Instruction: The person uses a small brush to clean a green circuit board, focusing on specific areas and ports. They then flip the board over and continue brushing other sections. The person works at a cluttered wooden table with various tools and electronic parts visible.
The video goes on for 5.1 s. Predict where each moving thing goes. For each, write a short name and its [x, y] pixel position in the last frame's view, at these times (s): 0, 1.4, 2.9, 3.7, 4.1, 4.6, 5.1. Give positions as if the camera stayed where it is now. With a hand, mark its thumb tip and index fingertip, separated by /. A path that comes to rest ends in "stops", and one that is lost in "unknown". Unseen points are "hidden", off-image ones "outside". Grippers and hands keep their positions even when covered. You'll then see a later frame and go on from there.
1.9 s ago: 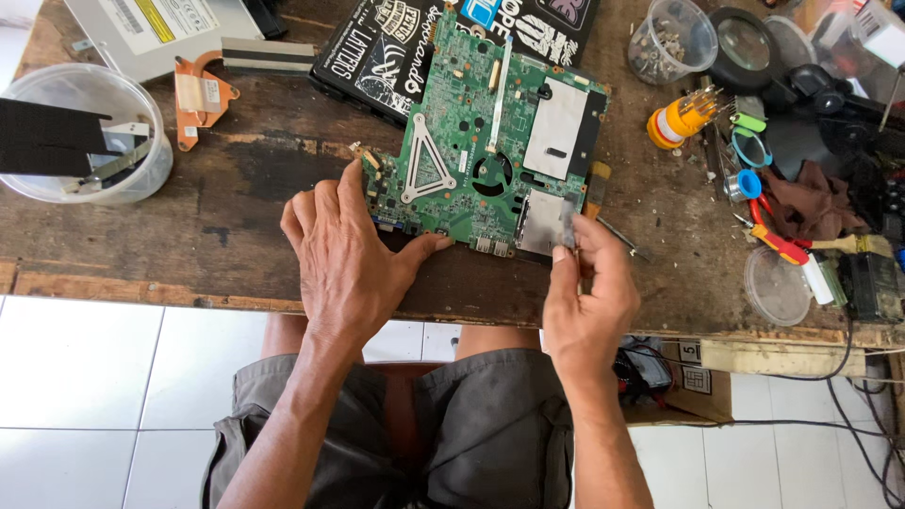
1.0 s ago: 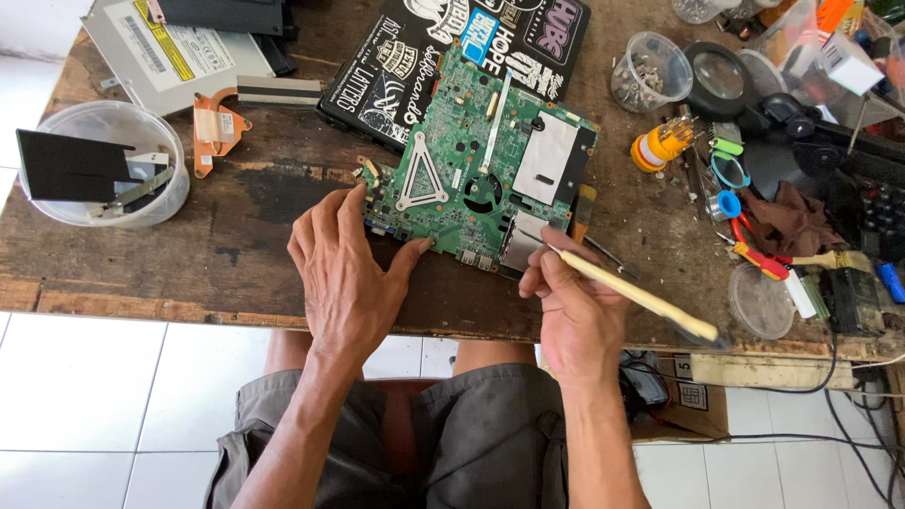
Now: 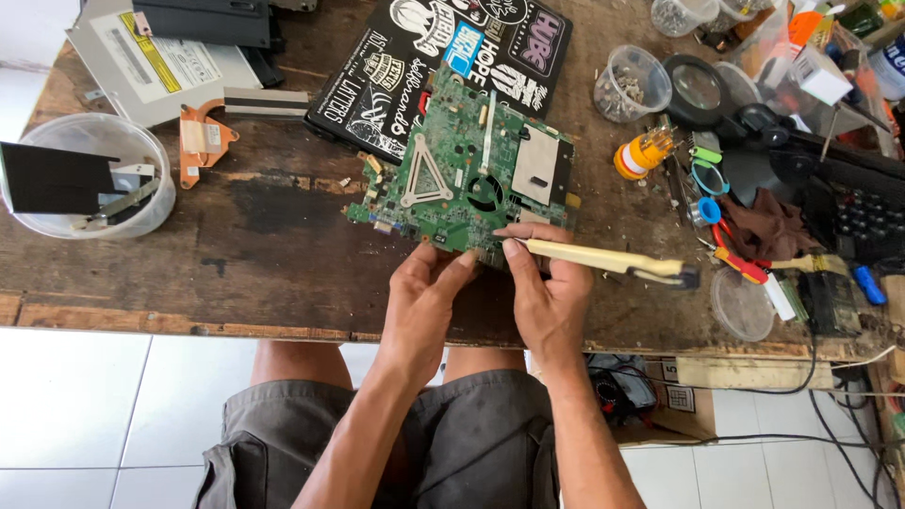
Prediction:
pale yellow utility knife: [597, 259] [555, 322] [590, 244] [591, 238] [587, 239] [588, 238] [599, 249]
left hand: [474, 252]/[476, 243] [460, 264]/[471, 262] stops
right hand: [514, 235]/[512, 228] [488, 257]/[486, 257] [504, 239]/[501, 237] [502, 241]/[499, 235] [500, 239]/[499, 234] [501, 240]/[497, 236] [503, 246]/[500, 239]

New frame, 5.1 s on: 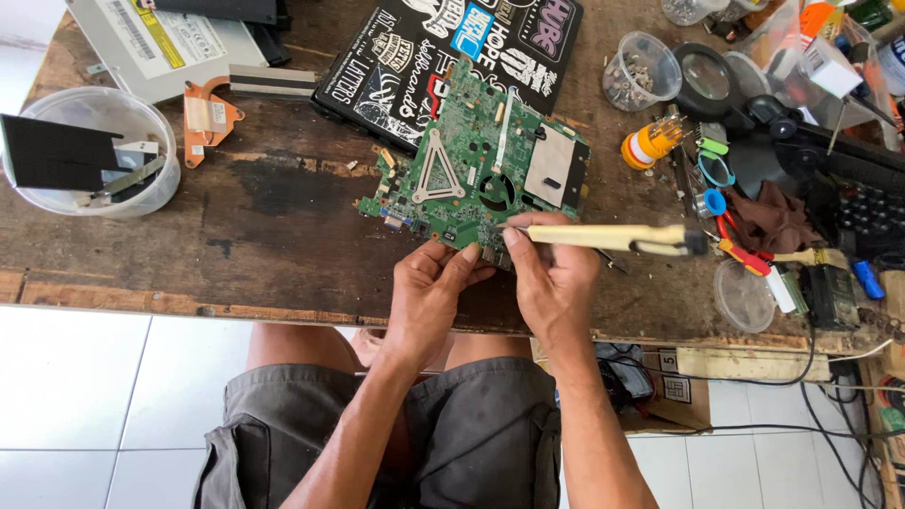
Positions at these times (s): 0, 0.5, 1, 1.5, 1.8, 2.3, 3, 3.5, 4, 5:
pale yellow utility knife: [608, 236] [576, 290] [572, 285] [574, 285] [585, 270] [609, 246] [607, 222] [614, 221] [603, 209] [608, 234]

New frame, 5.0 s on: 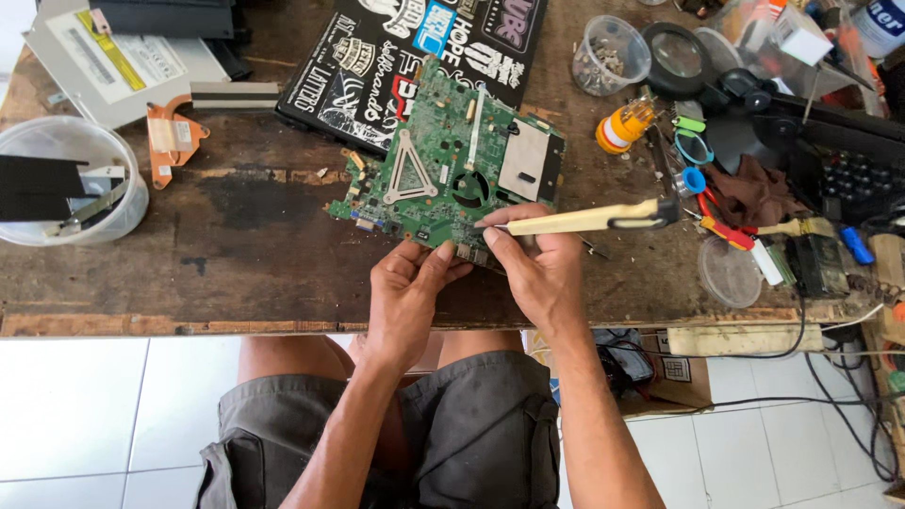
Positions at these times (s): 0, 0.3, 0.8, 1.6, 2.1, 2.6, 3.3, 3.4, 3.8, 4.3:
pale yellow utility knife: [580, 221] [564, 212] [570, 205] [561, 201] [569, 205] [570, 209] [566, 212] stops

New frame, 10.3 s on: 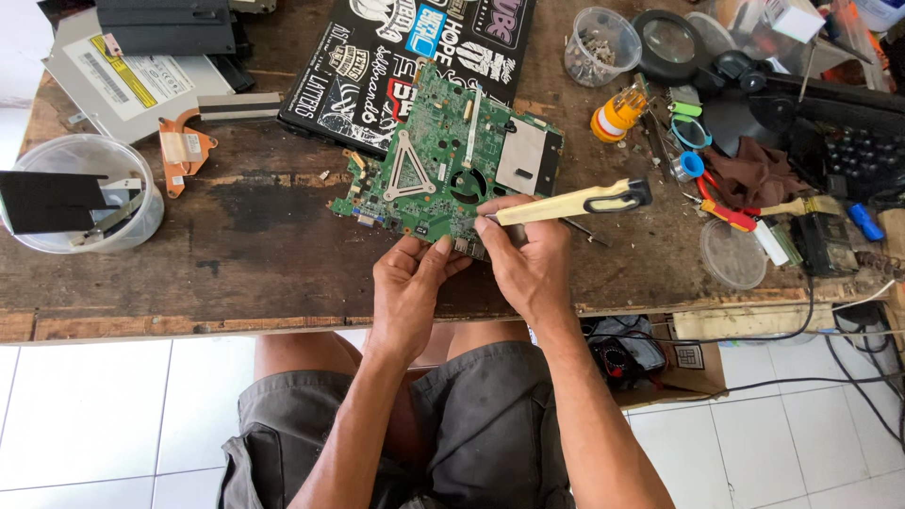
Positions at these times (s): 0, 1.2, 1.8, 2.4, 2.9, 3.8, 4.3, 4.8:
green circuit board: [455, 161] [456, 162] [457, 162] [457, 161] [456, 161] [441, 162] [440, 159] [435, 154]
pale yellow utility knife: [564, 205] [564, 201] [563, 202] [566, 205] [563, 203] [655, 224] [532, 303] [525, 305]
right hand: [481, 221]/[479, 212] [483, 223]/[479, 214] [481, 221]/[478, 212] [483, 220]/[480, 211] [480, 217]/[477, 209] [571, 238]/[579, 214] [469, 237]/[471, 224] [469, 235]/[471, 227]

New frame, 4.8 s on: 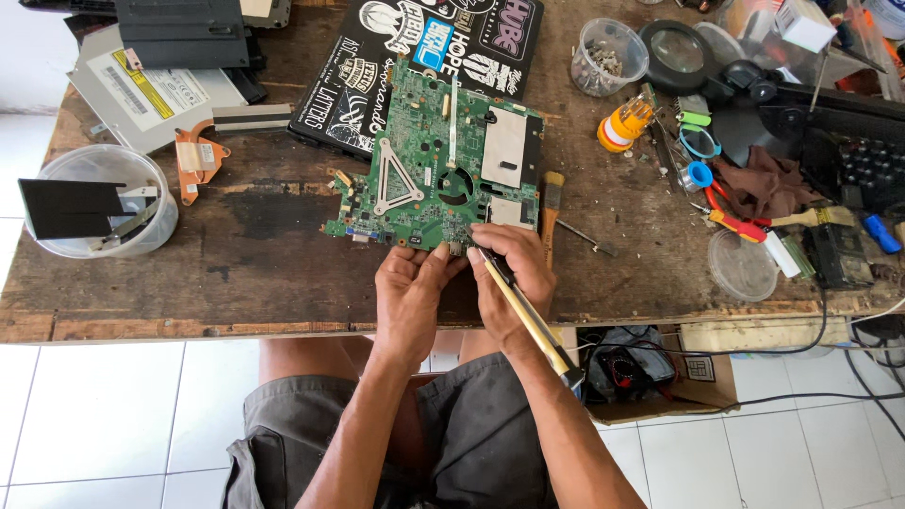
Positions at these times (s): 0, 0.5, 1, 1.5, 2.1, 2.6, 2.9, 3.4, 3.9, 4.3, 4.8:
left hand: [444, 246]/[440, 247] [450, 248]/[455, 247] [447, 258]/[452, 254] stops

